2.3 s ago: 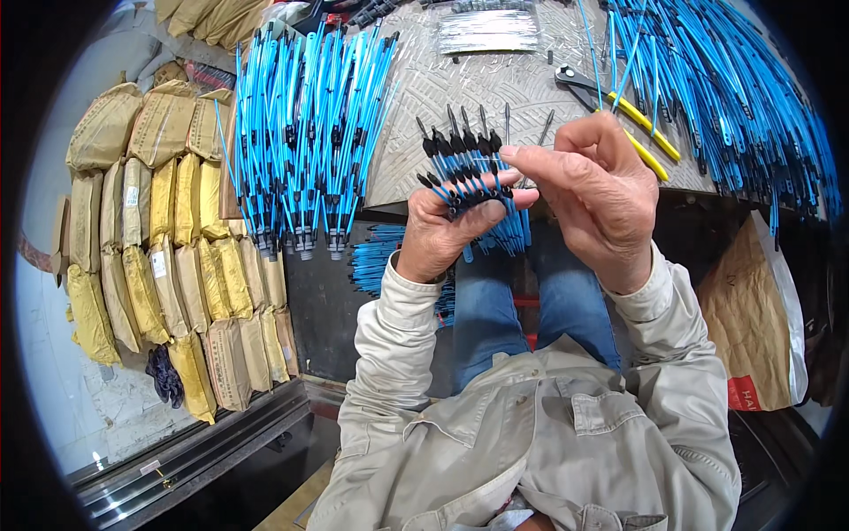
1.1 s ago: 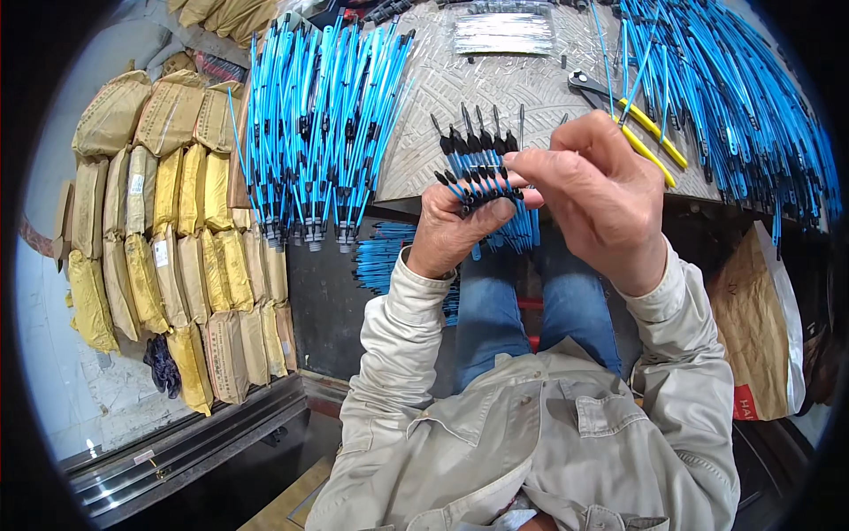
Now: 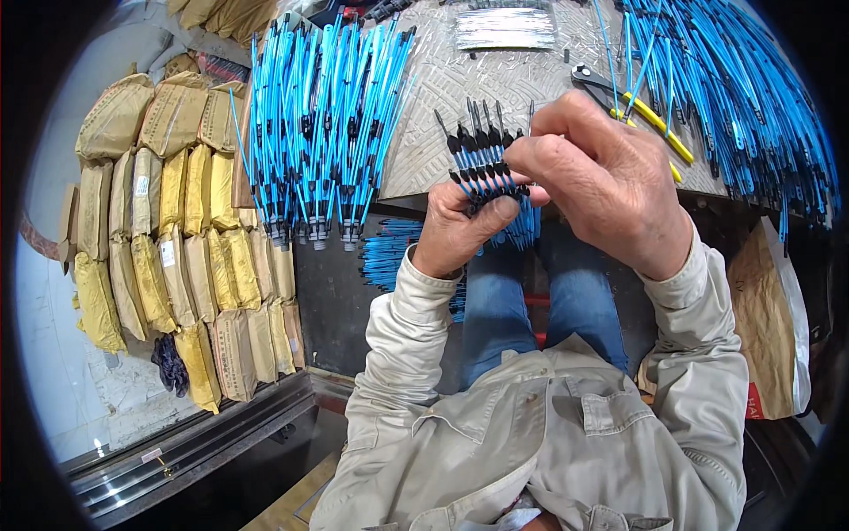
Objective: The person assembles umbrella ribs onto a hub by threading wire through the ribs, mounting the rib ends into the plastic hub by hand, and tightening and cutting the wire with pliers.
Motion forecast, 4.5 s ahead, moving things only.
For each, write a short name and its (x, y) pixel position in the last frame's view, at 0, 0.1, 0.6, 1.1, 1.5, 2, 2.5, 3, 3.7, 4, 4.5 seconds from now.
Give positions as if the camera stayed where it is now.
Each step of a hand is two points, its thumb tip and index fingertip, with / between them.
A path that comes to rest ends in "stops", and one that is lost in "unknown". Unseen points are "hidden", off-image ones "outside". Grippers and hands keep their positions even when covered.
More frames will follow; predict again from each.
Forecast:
thin metal wire: hidden hidden hidden (517, 164) (515, 154) (502, 168) (501, 167) (496, 164) (496, 173) stops
thin metal wire: hidden hidden hidden hidden (516, 14) (529, 115) (525, 118) (519, 118) (522, 121) (531, 138) (491, 136)
left hand: (515, 211)/(529, 188) (517, 211)/(528, 189) (533, 209)/(534, 186) (534, 206)/(540, 185) (533, 202)/(540, 181) (529, 208)/(536, 188) (529, 209)/(536, 186) (530, 213)/(536, 189) (528, 209)/(537, 185) (535, 217)/(540, 189) (527, 217)/(533, 189)
right hand: (543, 181)/(529, 156) (545, 183)/(527, 156) (546, 178)/(494, 142) (504, 18)/(506, 15) (523, 13)/(521, 9) (579, 124)/(541, 105) (570, 125)/(537, 107) (561, 126)/(531, 113) (583, 137)/(542, 118) (566, 140)/(547, 128) (511, 148)/(492, 132)

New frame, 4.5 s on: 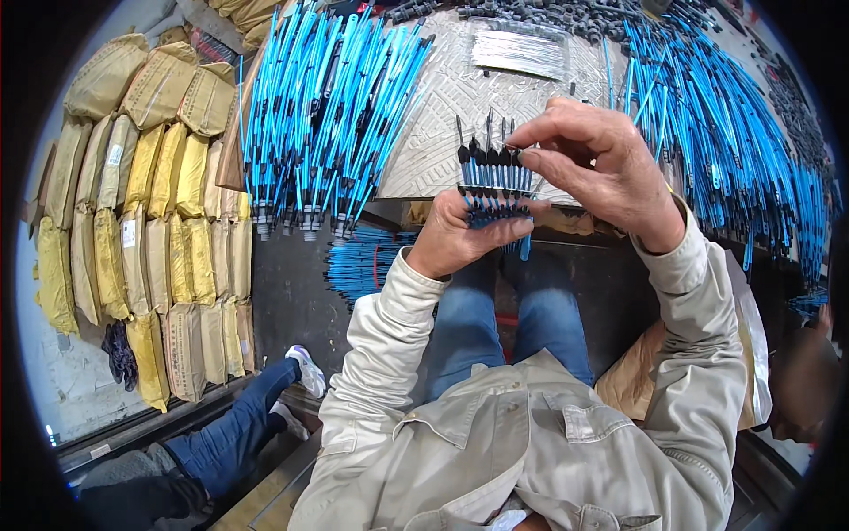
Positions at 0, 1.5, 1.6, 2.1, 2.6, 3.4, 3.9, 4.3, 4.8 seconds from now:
bundle of blue umbrella ribs: (496, 186) (490, 193) (491, 192) (485, 195) (486, 203) (478, 201) stops
thin metal wire: (499, 190) (498, 203) (500, 203) (492, 208) (491, 220) (479, 218) stops
thin metal wire: (515, 149) (501, 159) (496, 157) (497, 155) hidden hidden hidden hidden hidden
left hand: (527, 229)/(534, 204) (522, 238)/(533, 211) (522, 238)/(533, 210) (519, 243)/(527, 214) (518, 252)/(524, 227) (505, 250)/(511, 223) stops
right hand: (531, 163)/(516, 145) (526, 169)/(506, 152) (522, 164)/(504, 147) (522, 163)/(505, 147) (525, 175)/(504, 159) (500, 181)/(484, 159) (486, 195)/(476, 174) (501, 189)/(497, 178) (501, 187)/(486, 171)

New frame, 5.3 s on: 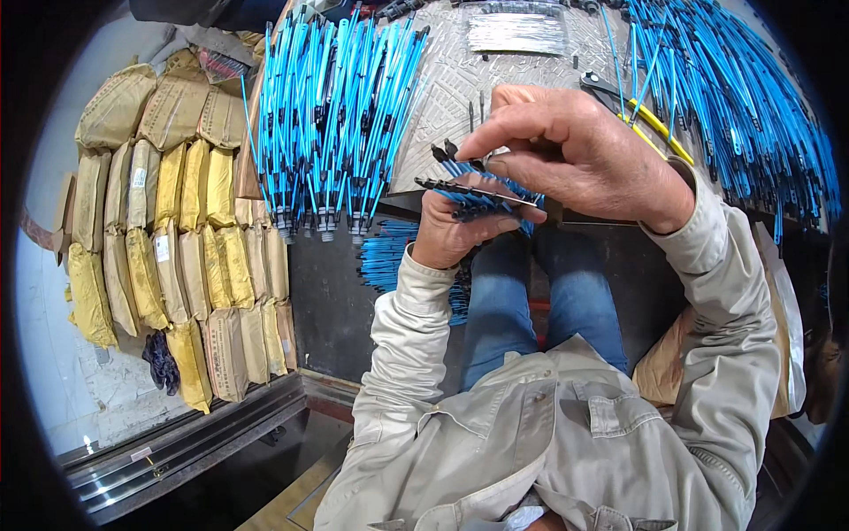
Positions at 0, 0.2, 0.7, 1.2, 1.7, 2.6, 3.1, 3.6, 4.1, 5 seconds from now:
bundle of blue umbrella ribs: (478, 186) (477, 181) (473, 181) (480, 180) (475, 183) (471, 188) (478, 201) (478, 201) (484, 201) (499, 187)
thin metal wire: (480, 192) (483, 189) (483, 196) (493, 184) (488, 196) (481, 203) (469, 214) (479, 194) (480, 197) (511, 205)
left hand: (517, 228)/(517, 198) (518, 225)/(519, 198) (513, 223)/(514, 196) (522, 226)/(526, 201) (514, 227)/(518, 199) (521, 228)/(522, 201) (508, 243)/(517, 217) (510, 230)/(512, 189) (512, 232)/(513, 188) (517, 224)/(533, 205)
right hand: (503, 169)/(473, 156) (497, 154)/(475, 142) (495, 155)/(478, 145) (494, 145)/(473, 133) (482, 152)/(459, 145) (484, 158)/(467, 146) (467, 186)/(445, 169) (471, 176)/(456, 159) (466, 177)/(462, 155) (565, 160)/(540, 124)

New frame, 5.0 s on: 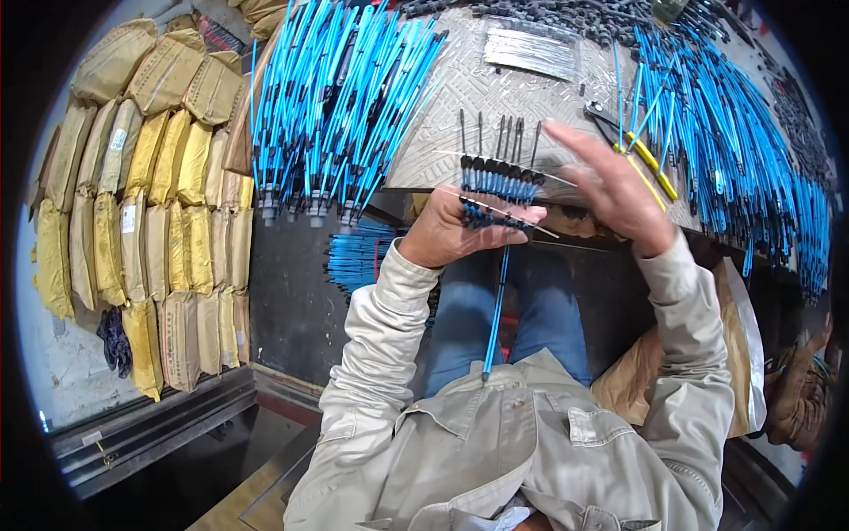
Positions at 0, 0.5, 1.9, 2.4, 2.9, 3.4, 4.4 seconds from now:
bundle of blue umbrella ribs: (499, 196) (485, 222) (504, 222) (505, 233) (503, 238) (503, 222) (503, 237)
thin metal wire: (508, 215) (498, 241) (501, 224) (505, 232) (509, 240) (517, 214) (503, 254)
thin metal wire: (511, 165) (534, 232) (505, 190) (511, 205) (516, 220) (517, 223) (519, 231)
left hand: (512, 233)/(529, 217) (506, 272)/(520, 248) (469, 297)/(473, 227) (464, 265)/(494, 184) (487, 253)/(529, 176) (493, 244)/(530, 174) (472, 223)/(532, 176)
right hand: (561, 179)/(544, 143) (493, 205)/(467, 164) (503, 176)/(486, 154) (513, 162)/(495, 139) (521, 47)/(516, 55) (535, 55)/(537, 55) (562, 145)/(556, 138)

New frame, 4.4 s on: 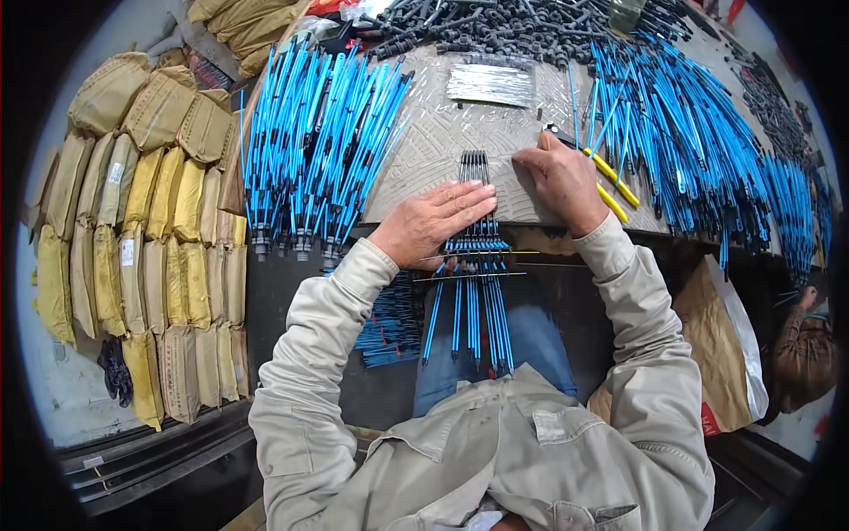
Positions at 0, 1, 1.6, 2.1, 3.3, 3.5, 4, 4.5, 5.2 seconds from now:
bundle of blue umbrella ribs: (474, 259) (477, 256) (479, 250) (484, 247) (491, 237) (491, 233) (520, 269) (555, 345) (548, 347)
thin metal wire: (475, 275) (481, 272) (493, 266) (494, 241) hidden hidden hidden (571, 293) (564, 291)
thin metal wire: (488, 252) (488, 251) (503, 246) (496, 225) hidden hidden hidden (580, 280) (559, 280)
left hand: (445, 248)/(496, 200) (442, 248)/(491, 197) (471, 263)/(497, 198) (485, 270)/(504, 198) (501, 236)/(492, 187) (497, 241)/(492, 189) (520, 283)/(527, 232) (553, 362)/(559, 338) (527, 287)/(527, 283)
right hand: (525, 167)/(520, 162) (500, 152)/(498, 150) (501, 148)/(501, 142) (574, 217)/(550, 215) (550, 246)/(575, 204) (487, 242)/(500, 184) (503, 264)/(497, 229) (551, 324)/(534, 313) (534, 324)/(521, 314)

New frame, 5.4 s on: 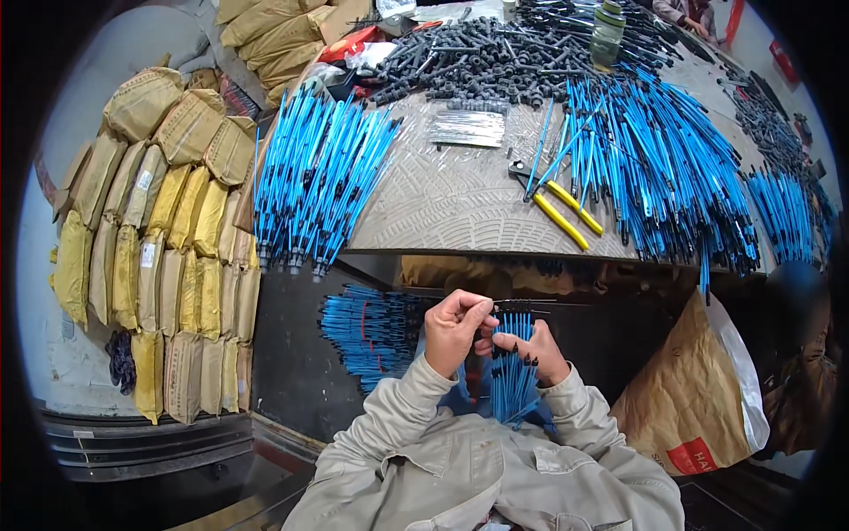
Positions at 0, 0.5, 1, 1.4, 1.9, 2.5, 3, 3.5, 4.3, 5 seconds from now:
bundle of blue umbrella ribs: (512, 361) (523, 350) (531, 343) (536, 352) (521, 395) (516, 404) (515, 400) (516, 394) (511, 396) (511, 398)
thin metal wire: (524, 311) (524, 307) (528, 310) (531, 315) (534, 350) (530, 360) (529, 355) (531, 353) (528, 358) (528, 351)
thin metal wire: (521, 300) (525, 297) (529, 302) (532, 307) (533, 340) (528, 349) (523, 350) (524, 348) (518, 352) (514, 352)
gray plastic hub: hidden hidden hidden (506, 198) (482, 346) (486, 353) (491, 348) (494, 342) (488, 348) (486, 356)
left hand: (485, 305)/(486, 307) (486, 286)/(480, 282) (516, 101)/(504, 89) (500, 194)/(508, 169) (461, 342)/(480, 314) (465, 351)/(484, 329) (483, 368)/(485, 326) (494, 366)/(490, 331) (490, 363)/(487, 333) (488, 373)/(487, 344)
right hand: (497, 338)/(488, 328) (507, 329)/(497, 322) (517, 327)/(509, 322) (526, 335)/(512, 339) (507, 379)/(500, 359) (505, 386)/(494, 369) (504, 383)/(495, 364) (498, 384)/(500, 365) (497, 385)/(499, 364) (498, 380)/(502, 355)

